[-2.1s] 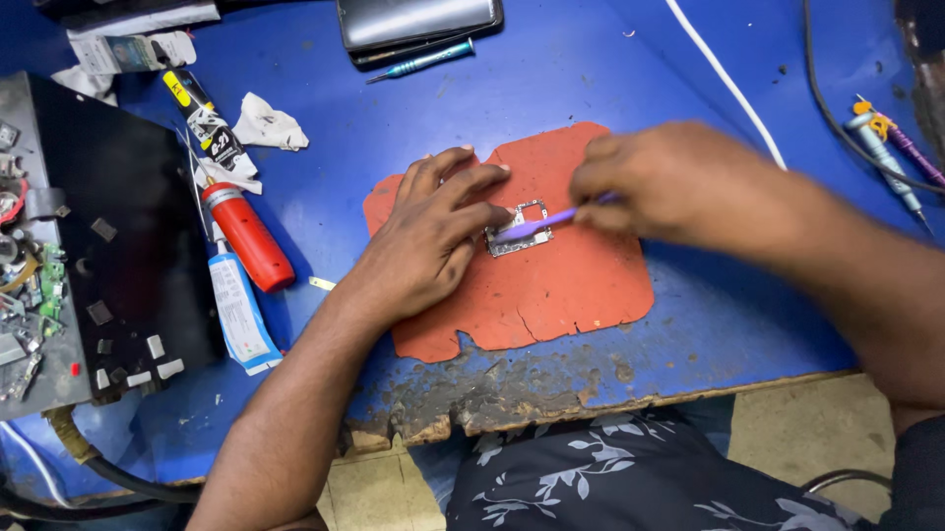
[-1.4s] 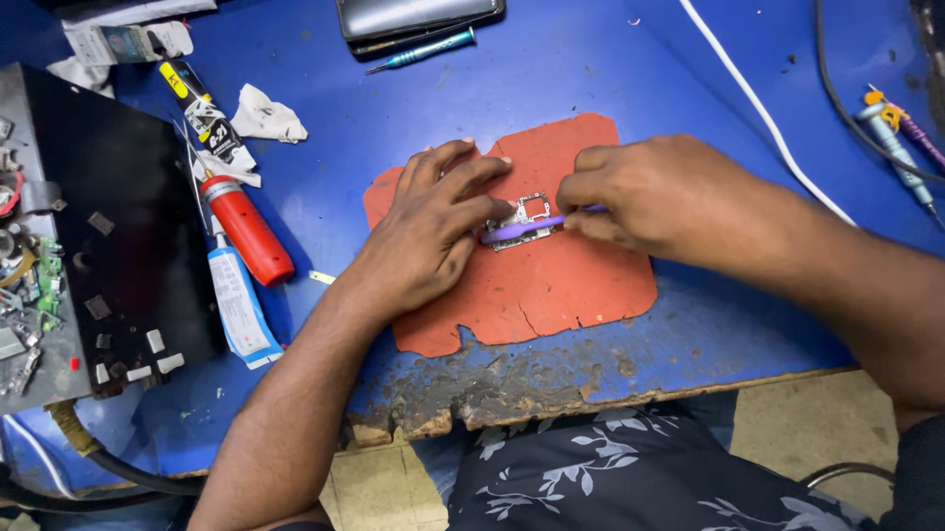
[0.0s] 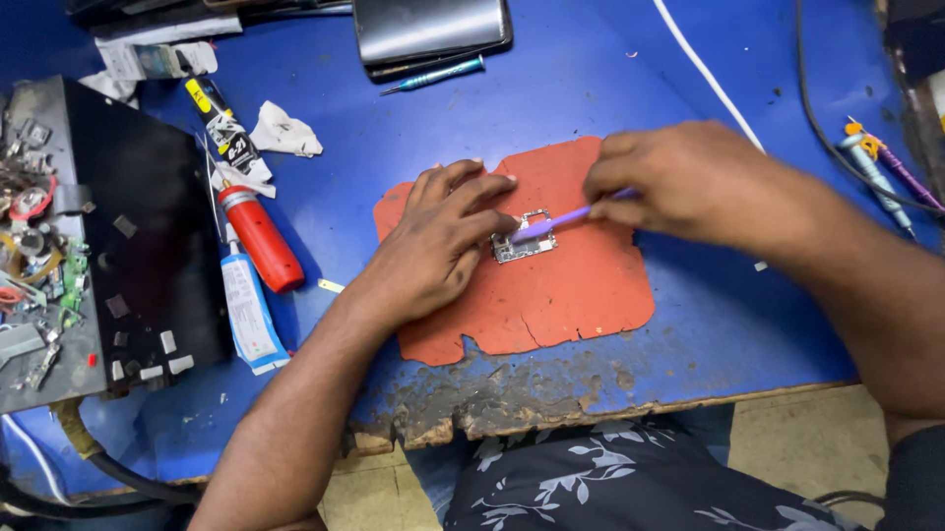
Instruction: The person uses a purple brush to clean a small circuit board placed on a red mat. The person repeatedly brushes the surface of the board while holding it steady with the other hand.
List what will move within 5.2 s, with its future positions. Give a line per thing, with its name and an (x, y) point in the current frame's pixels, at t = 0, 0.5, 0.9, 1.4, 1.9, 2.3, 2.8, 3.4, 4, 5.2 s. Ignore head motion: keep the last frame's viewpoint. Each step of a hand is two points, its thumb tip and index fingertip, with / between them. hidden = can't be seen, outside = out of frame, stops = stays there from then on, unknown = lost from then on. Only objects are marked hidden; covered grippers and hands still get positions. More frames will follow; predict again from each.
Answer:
purple brush: (570, 217) (544, 237) (559, 234) (551, 232) (573, 228) (558, 222) (563, 229) (557, 233) (550, 237) (548, 232)

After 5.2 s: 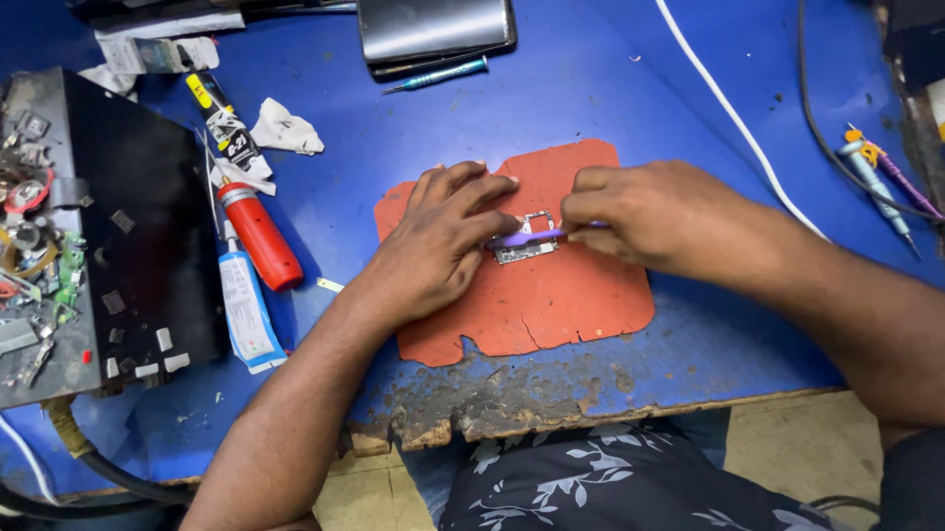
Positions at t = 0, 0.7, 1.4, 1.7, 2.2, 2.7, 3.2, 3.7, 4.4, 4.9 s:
purple brush: (548, 235) (564, 232) (577, 219) (569, 225) (551, 236) (579, 218) (553, 233) (566, 222) (540, 236) (566, 219)

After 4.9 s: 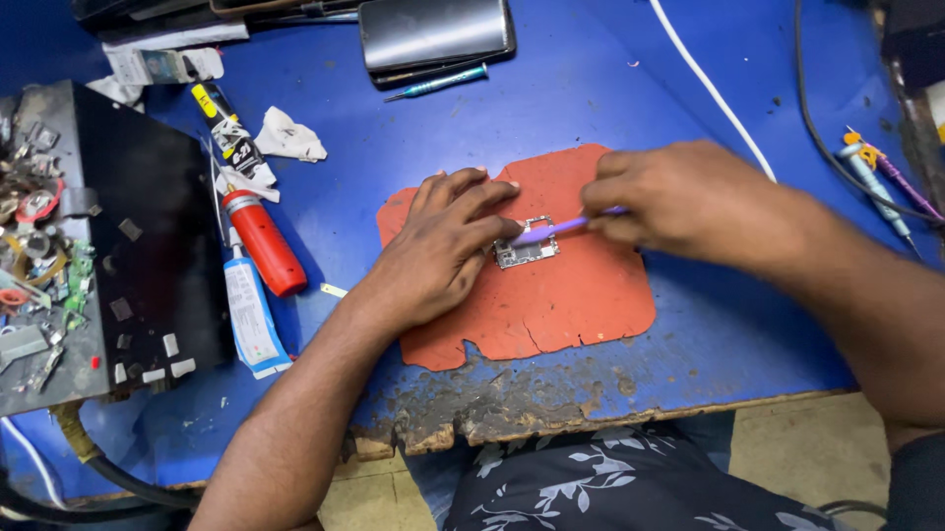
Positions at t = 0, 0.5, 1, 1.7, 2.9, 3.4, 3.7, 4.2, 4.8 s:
purple brush: (569, 224) (538, 244) (572, 228) (551, 234) (557, 230) (539, 238) (538, 237) (550, 226) (559, 220)
right hand: (589, 241)/(582, 221) (591, 247)/(585, 233) (601, 240)/(590, 224) (607, 254)/(560, 232) (607, 247)/(558, 229) (603, 244)/(557, 230) (598, 245)/(553, 232) (595, 242)/(559, 224) (595, 240)/(561, 223)

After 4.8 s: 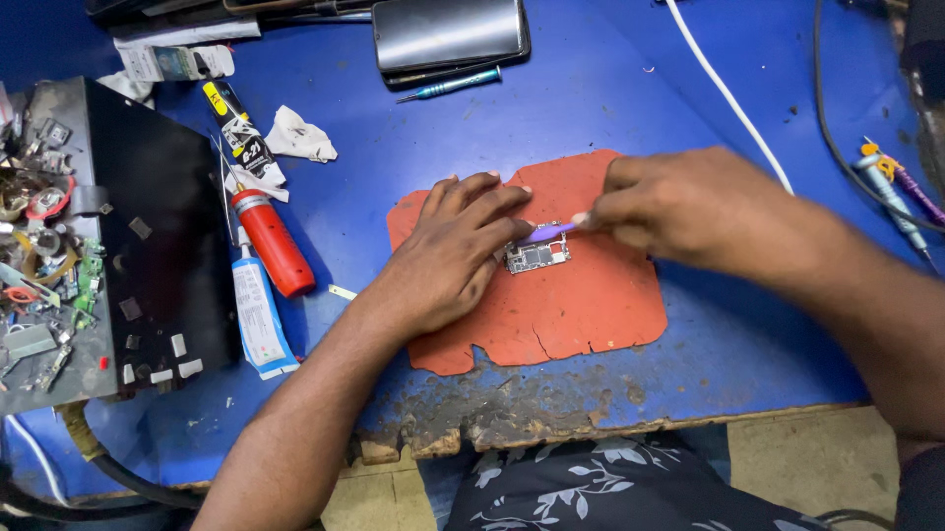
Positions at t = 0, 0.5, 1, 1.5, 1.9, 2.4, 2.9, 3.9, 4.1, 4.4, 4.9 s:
purple brush: (571, 227) (564, 238) (562, 230) (566, 240) (577, 233) (552, 251) (569, 239) (551, 253) (578, 238) (573, 248) (564, 254)
right hand: (608, 248)/(574, 230) (615, 251)/(585, 234) (608, 254)/(566, 235) (607, 259)/(571, 238) (612, 252)/(581, 233) (611, 266)/(570, 248) (617, 260)/(572, 241) (621, 259)/(576, 244) (614, 260)/(577, 242) (612, 263)/(576, 246) (605, 268)/(571, 254)

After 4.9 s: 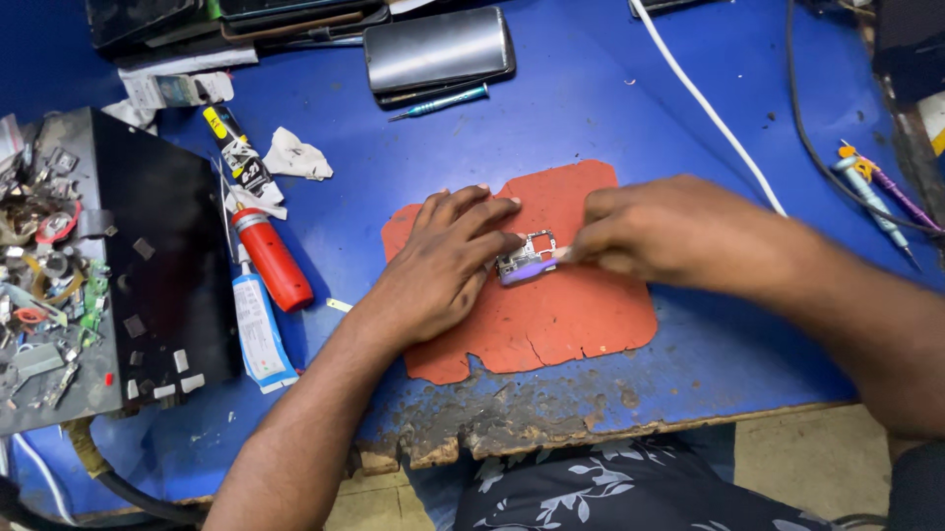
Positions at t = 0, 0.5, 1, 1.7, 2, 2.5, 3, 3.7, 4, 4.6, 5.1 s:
purple brush: (554, 263) (541, 261) (568, 247) (563, 243) (570, 247) (548, 258) (549, 251) (538, 257) (548, 252) (551, 247) (560, 244)
right hand: (594, 275)/(561, 262) (598, 269)/(561, 255) (597, 271)/(568, 253) (605, 264)/(567, 248) (602, 263)/(566, 247) (605, 274)/(561, 253) (599, 271)/(557, 253) (604, 266)/(562, 251) (611, 268)/(566, 251) (610, 266)/(562, 250) (608, 261)/(570, 245)

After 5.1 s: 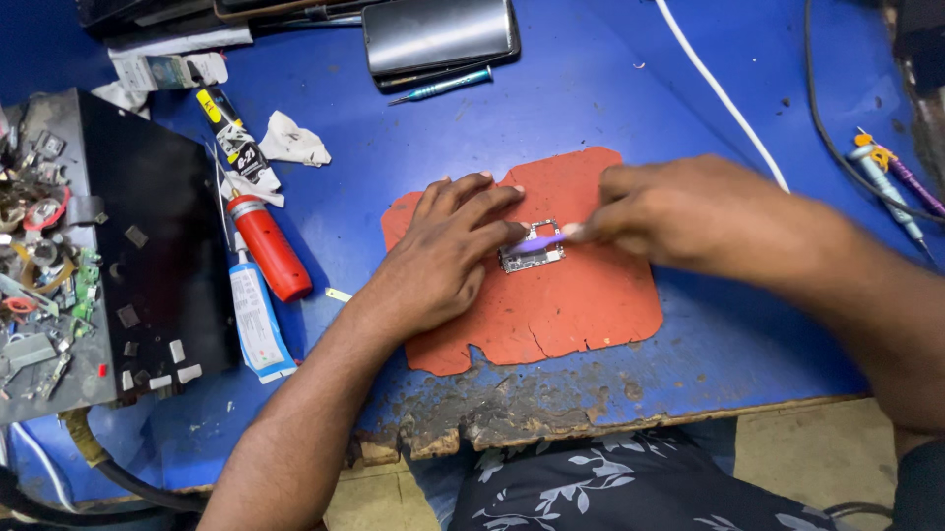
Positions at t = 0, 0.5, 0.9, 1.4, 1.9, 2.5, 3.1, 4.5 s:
purple brush: (564, 236) (543, 245) (549, 244) (556, 235) (562, 240) (553, 248) (539, 251) (559, 229)
right hand: (613, 254)/(573, 237) (615, 254)/(567, 239) (614, 260)/(566, 240) (620, 258)/(570, 241) (607, 258)/(567, 242) (613, 261)/(567, 243) (607, 269)/(557, 249) (610, 258)/(562, 240)

